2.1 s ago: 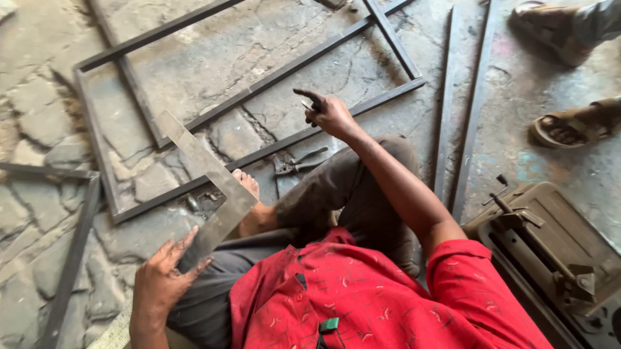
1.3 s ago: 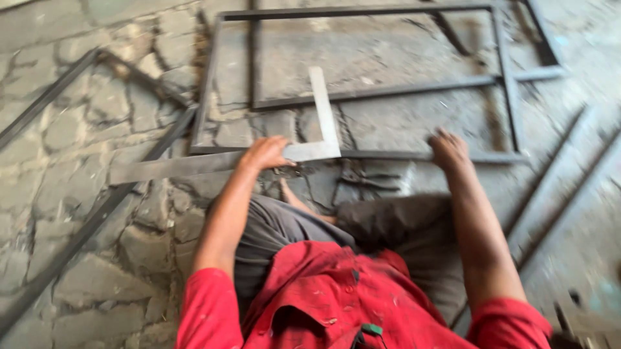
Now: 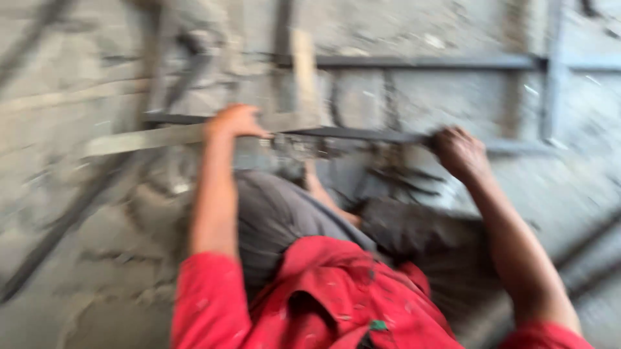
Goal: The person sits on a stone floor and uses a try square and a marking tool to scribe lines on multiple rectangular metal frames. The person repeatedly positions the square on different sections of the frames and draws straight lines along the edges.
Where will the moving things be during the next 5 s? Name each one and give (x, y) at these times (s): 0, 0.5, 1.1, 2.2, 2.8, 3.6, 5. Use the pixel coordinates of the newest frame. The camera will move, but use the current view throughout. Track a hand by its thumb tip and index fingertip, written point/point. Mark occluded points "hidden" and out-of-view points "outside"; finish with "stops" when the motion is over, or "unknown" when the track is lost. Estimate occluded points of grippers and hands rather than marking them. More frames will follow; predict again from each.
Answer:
steel try square: (260, 126) (361, 136) (415, 128) (408, 130) (413, 133) (416, 132) (303, 142)
rectangular metal frame: (354, 134) (299, 138) (310, 129) stops
small chalk marking tool: hidden hidden (546, 124) hidden (383, 144) (386, 148) hidden
left hand: (267, 141)/(257, 114) (381, 151)/(377, 122) (351, 139)/(329, 119) (354, 139)/(333, 118) (356, 145)/(333, 128) (355, 143)/(335, 124) (312, 163)/(325, 131)
right hand: (435, 145)/(438, 143) (440, 127)/(439, 116) (522, 114)/(536, 115) (415, 136)/(411, 117) (383, 145)/(391, 149) (385, 151)/(391, 155) (403, 128)/(398, 133)

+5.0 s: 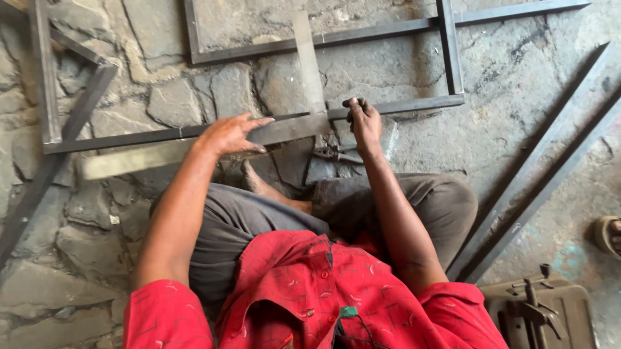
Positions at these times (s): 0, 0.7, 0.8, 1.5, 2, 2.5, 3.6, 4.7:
steel try square: (250, 136) (236, 138) (238, 137) (244, 138) (243, 137) (242, 136) (240, 138) (167, 259)
small chalk marking tool: hidden hidden (367, 114) (350, 112) (336, 112) hidden hidden hidden
left hand: (264, 156)/(271, 121) (254, 155)/(272, 121) (257, 155)/(276, 123) (262, 154)/(276, 124) (262, 154)/(276, 124) (261, 154)/(276, 123) (261, 155)/(276, 125) (174, 245)/(147, 254)
right hand: (347, 104)/(344, 110) (350, 125)/(355, 124) (359, 115)/(365, 114) (353, 116)/(354, 115) (338, 114)/(337, 108) (338, 119)/(332, 114) (340, 129)/(333, 125) (328, 108)/(326, 100)

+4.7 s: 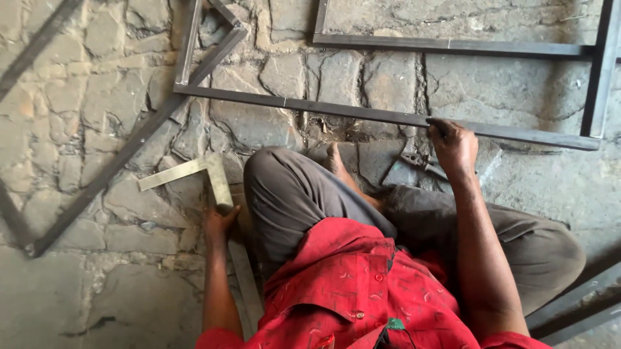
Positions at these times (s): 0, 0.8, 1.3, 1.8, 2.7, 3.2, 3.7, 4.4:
steel try square: (228, 218) (243, 220) (236, 227) stops
rectangular metal frame: (364, 113) (355, 122) (351, 133) (349, 124) (350, 112) (367, 104) (364, 115) (432, 151)
left hand: (238, 208)/(214, 208) (247, 194)/(243, 196) (322, 103)/(330, 115) (351, 118)/(354, 126) (350, 101)/(351, 107) (366, 102)/(367, 99) (379, 115)/(365, 101) (437, 131)/(421, 111)
right hand: (429, 125)/(429, 117) (490, 130)/(483, 118) (481, 170)/(496, 145) (495, 160)/(515, 150) (474, 287)/(493, 276) outside outside outside

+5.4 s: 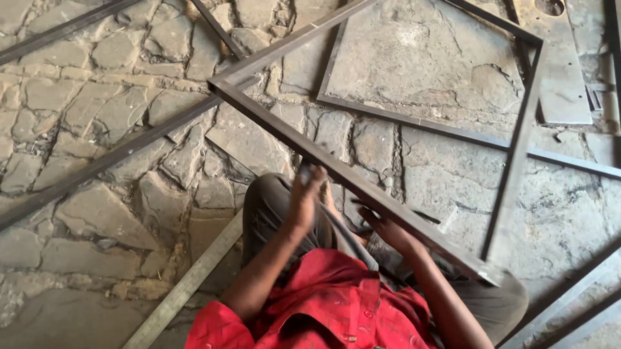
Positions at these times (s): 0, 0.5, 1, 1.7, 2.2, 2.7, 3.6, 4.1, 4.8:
rectangular metal frame: (340, 173) (481, 156) (500, 154) (496, 173) (468, 184) (460, 199) (534, 219) (489, 217) (457, 214)
small chalk marking tool: hidden hidden hidden (462, 192) (474, 184) (487, 176) hidden hidden hidden
left hand: (321, 173)/(320, 148) (267, 143)/(261, 144) (274, 144)/(266, 139) (287, 84)/(287, 97) (311, 216)/(305, 176) (266, 203)/(261, 188) (317, 157)/(312, 146) (335, 174)/(339, 166) (308, 138)/(302, 126)
right hand: (374, 206)/(381, 193) (467, 167)/(437, 163) (460, 164)/(452, 166) (476, 175)/(455, 175) (395, 208)/(385, 191) (471, 181)/(479, 183) (511, 193)/(516, 212) (513, 207)/(512, 223) (489, 203)/(489, 203)

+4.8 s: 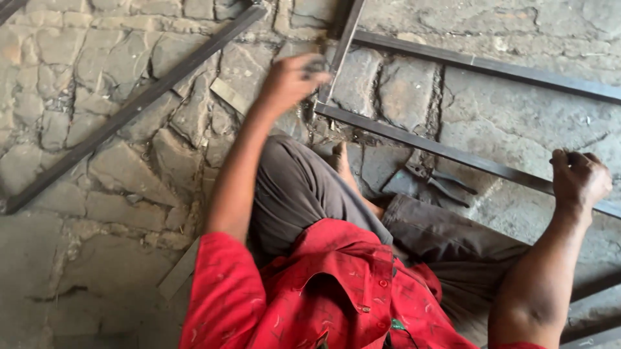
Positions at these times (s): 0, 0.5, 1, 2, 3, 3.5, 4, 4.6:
steel try square: (189, 262) (203, 233) (269, 96) (409, 116) (396, 113) (396, 112) (389, 111) (379, 95)
rectangular metal frame: (509, 174) (511, 168) (539, 181) stops
small chalk marking tool: hidden hidden (533, 119) hidden hidden hidden (538, 153) (470, 151)
left hand: (324, 79)/(319, 63) (246, 182)/(241, 172) (302, 106)/(297, 72) (466, 153)/(459, 114) (468, 134)/(449, 122) (472, 142)/(448, 126) (444, 119)/(438, 122) (427, 141)/(412, 118)
right hand: (561, 160)/(561, 160) (535, 152)/(542, 153) (515, 137)/(517, 127) (511, 161)/(520, 156) (498, 150)/(508, 135) (499, 152)/(509, 137) (529, 160)/(543, 143) (475, 153)/(475, 152)

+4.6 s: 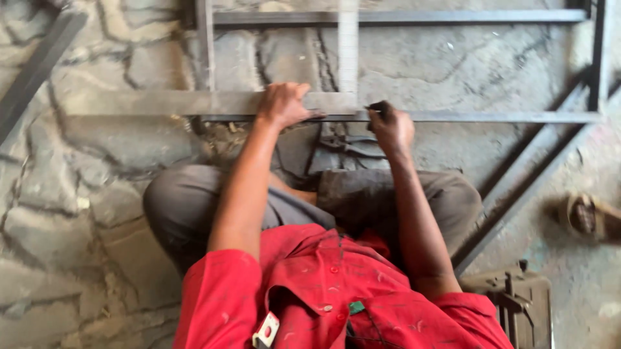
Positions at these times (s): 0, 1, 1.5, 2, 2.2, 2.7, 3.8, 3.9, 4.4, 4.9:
steel try square: (257, 103) (268, 105) (272, 128) (260, 123) (259, 125) (262, 126) (262, 127) stops
small chalk marking tool: (367, 109) (390, 101) (392, 94) (396, 103) (382, 105) (372, 107) (357, 111) stops
left hand: (327, 115)/(302, 96) (325, 118)/(305, 94) (310, 145)/(328, 113) (314, 143)/(329, 112) (317, 144)/(333, 113) stops
right hand: (372, 109)/(372, 107) (394, 102)/(395, 102) (394, 95)/(393, 94) (402, 104)/(399, 100) (389, 106)/(386, 105) (375, 108)/(374, 108) (359, 110)/(362, 112) stops

